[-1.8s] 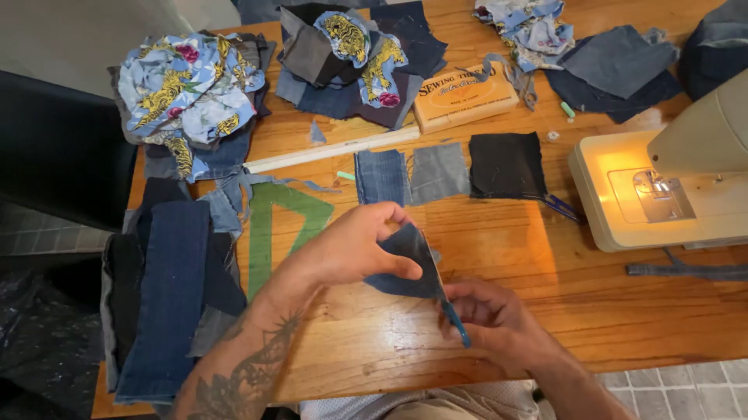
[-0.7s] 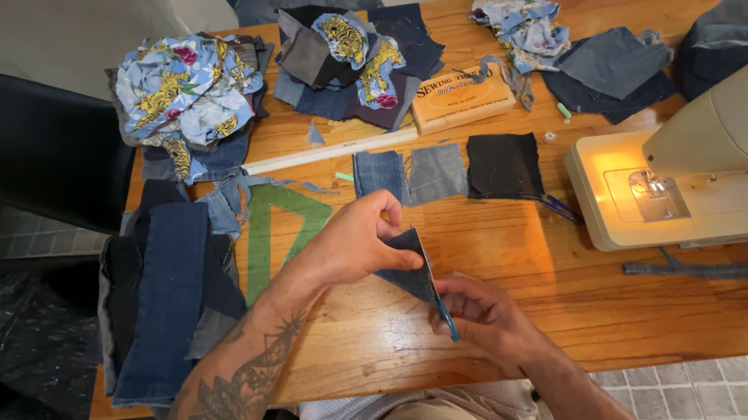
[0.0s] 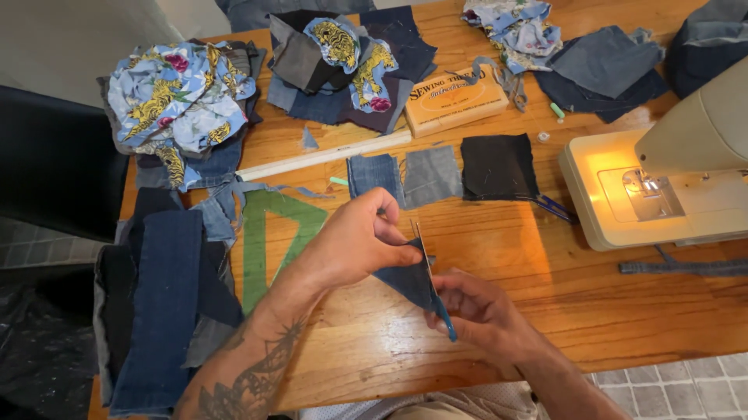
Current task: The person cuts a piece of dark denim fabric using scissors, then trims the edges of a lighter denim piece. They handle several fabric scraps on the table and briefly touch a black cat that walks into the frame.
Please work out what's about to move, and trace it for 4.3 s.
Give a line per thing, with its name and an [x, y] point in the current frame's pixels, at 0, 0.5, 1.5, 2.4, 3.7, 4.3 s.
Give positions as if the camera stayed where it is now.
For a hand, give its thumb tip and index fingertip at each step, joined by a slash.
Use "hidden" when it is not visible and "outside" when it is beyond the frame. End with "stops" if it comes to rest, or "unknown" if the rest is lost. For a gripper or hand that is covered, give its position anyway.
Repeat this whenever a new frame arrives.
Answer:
blue-handled scissors: [434, 292] [430, 293] [454, 269] [461, 261] [469, 267] [455, 300]
blue denim square: [410, 275] [407, 279] [405, 280] [397, 284] [388, 284] [396, 290]
left hand: [420, 259]/[393, 228] [417, 260]/[387, 228] [418, 259]/[400, 235] [388, 296]/[404, 271] [367, 270]/[361, 252] [379, 278]/[374, 273]
right hand: [443, 326]/[426, 284] [442, 327]/[426, 287] [453, 298]/[443, 267] [446, 294]/[447, 265] [458, 303]/[462, 270] [454, 334]/[450, 293]

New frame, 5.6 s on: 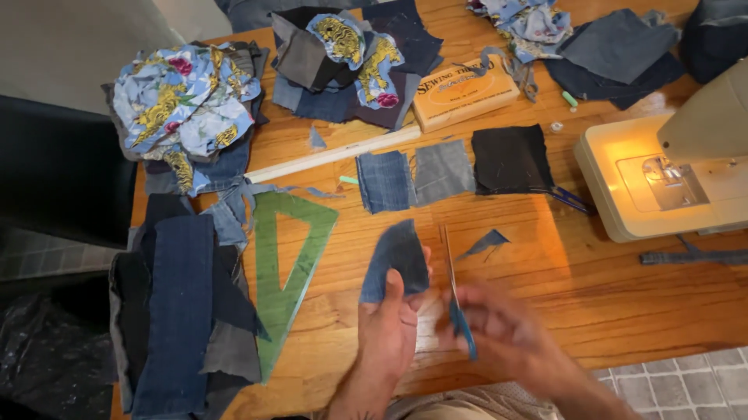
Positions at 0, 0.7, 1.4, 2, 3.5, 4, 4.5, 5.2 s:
blue-handled scissors: [455, 301] [432, 342] [444, 340] [437, 333] [445, 329] [446, 323] [447, 308] [461, 307]
blue denim square: [395, 261] [393, 261] [391, 277] [395, 275] [401, 284] [405, 285] [410, 284] [435, 275]
left hand: [396, 274]/[402, 246] [391, 272]/[409, 251] [416, 295]/[433, 297] [417, 298]/[433, 304] [429, 307]/[430, 310] [434, 311]/[432, 313] [438, 313]/[437, 320] [437, 340]/[406, 381]
right hand: [466, 340]/[452, 298] [441, 380]/[423, 348] [453, 364]/[433, 352] [441, 355]/[431, 354] [451, 355]/[432, 349] [455, 347]/[435, 337] [458, 331]/[432, 322] [474, 339]/[453, 316]

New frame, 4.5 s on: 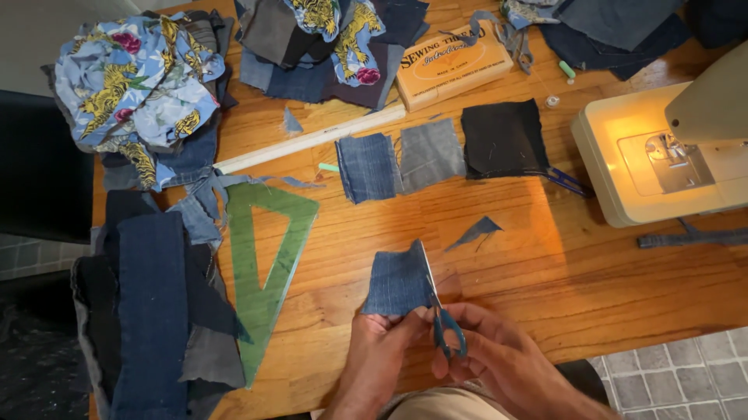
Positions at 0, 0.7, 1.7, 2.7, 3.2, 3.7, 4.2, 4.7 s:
blue-handled scissors: [437, 306] [451, 305] [448, 316] [450, 305] [444, 298] [448, 293] [447, 287] [450, 284]
blue denim square: [397, 280] [425, 271] [404, 285] [402, 265] [405, 265] stops
left hand: [428, 309]/[426, 318] [427, 341]/[395, 385] [420, 274]/[425, 271] [415, 255]/[408, 261] [421, 251]/[414, 257] [420, 238]/[416, 236] [421, 237]/[421, 236] [428, 238]/[418, 240]
right hand: [449, 331]/[422, 320] [465, 339]/[444, 312] [461, 352]/[444, 310] [462, 344]/[447, 303] [457, 337]/[437, 294] [457, 332]/[437, 293] [453, 325]/[438, 287] [454, 323]/[436, 284]

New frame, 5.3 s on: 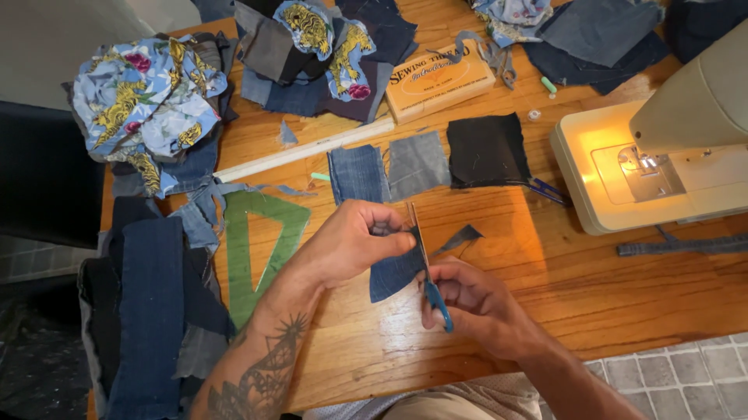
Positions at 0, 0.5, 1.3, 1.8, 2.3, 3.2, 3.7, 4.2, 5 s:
blue-handled scissors: [428, 278] [435, 262] [499, 232] [503, 242] stops
blue denim square: [395, 268] [396, 253] [394, 218] [352, 174] [364, 182] [365, 188] stops
tapered dark denim offcut: [462, 237] [462, 237] [462, 237] [411, 245] [436, 263] [473, 235] [532, 217] [592, 240] hidden
long denim hem strip: [683, 246] [683, 246] [683, 246] [683, 246] [683, 246] [683, 246] [683, 246] [697, 252] [525, 261]
left hand: [415, 239]/[400, 249] [419, 228]/[411, 234] [400, 183]/[402, 182] [355, 144]/[363, 140] [365, 156]/[374, 147] [405, 162]/[407, 153] [399, 168]/[399, 160] [394, 180]/[397, 175] [465, 226]/[480, 198]
right hand: [435, 316]/[420, 282] [440, 298]/[427, 268] [520, 261]/[513, 257] [442, 268]/[425, 244] [455, 267]/[451, 270] [489, 227]/[492, 223] [541, 207]/[545, 200] [693, 247]/[681, 247] [513, 254]/[518, 239]

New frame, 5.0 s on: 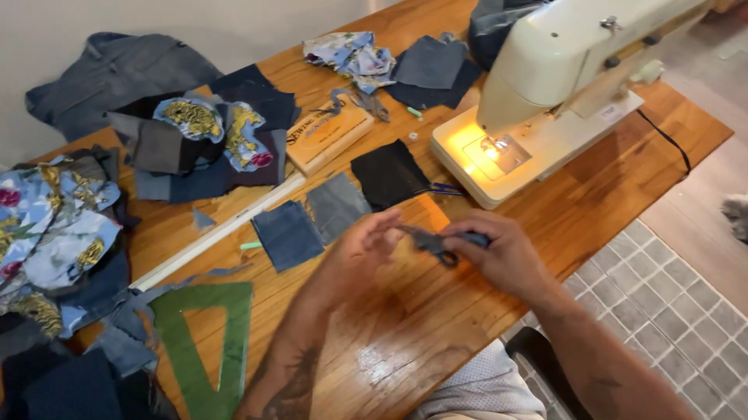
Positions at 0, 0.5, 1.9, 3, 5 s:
long denim hem strip: [450, 240] [346, 273] hidden hidden hidden
left hand: [397, 238]/[399, 212] [337, 185]/[360, 199] [330, 98]/[318, 95] [174, 170]/[170, 194] outside
right hand: [442, 246]/[441, 232] [349, 262]/[336, 222] [323, 245]/[316, 236] [326, 247]/[314, 238] [362, 224]/[387, 253]

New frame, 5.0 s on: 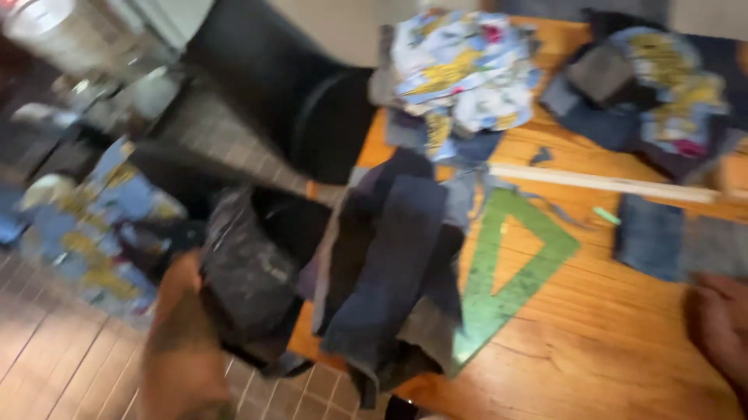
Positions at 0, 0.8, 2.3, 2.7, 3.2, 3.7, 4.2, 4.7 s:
thin light-blue denim trimmings: [497, 189] [455, 197] [462, 182] [118, 241] hidden hidden hidden hidden
small light-blue denim triangle: [541, 156] [541, 156] [498, 183] hidden hidden hidden hidden hidden
left hand: [206, 233]/[205, 232] [282, 197]/[272, 197] [452, 162]/[441, 159] [127, 251]/[113, 246] [148, 302]/[155, 295] [454, 233]/[449, 215] [592, 266]/[595, 237] [604, 281]/[610, 245]
right hand: [686, 277]/[690, 324] [486, 210]/[493, 205] [503, 188]/[506, 159] [560, 284]/[545, 279] [578, 289]/[564, 279] [522, 308]/[519, 293] [636, 276]/[635, 261] [620, 286]/[622, 252]

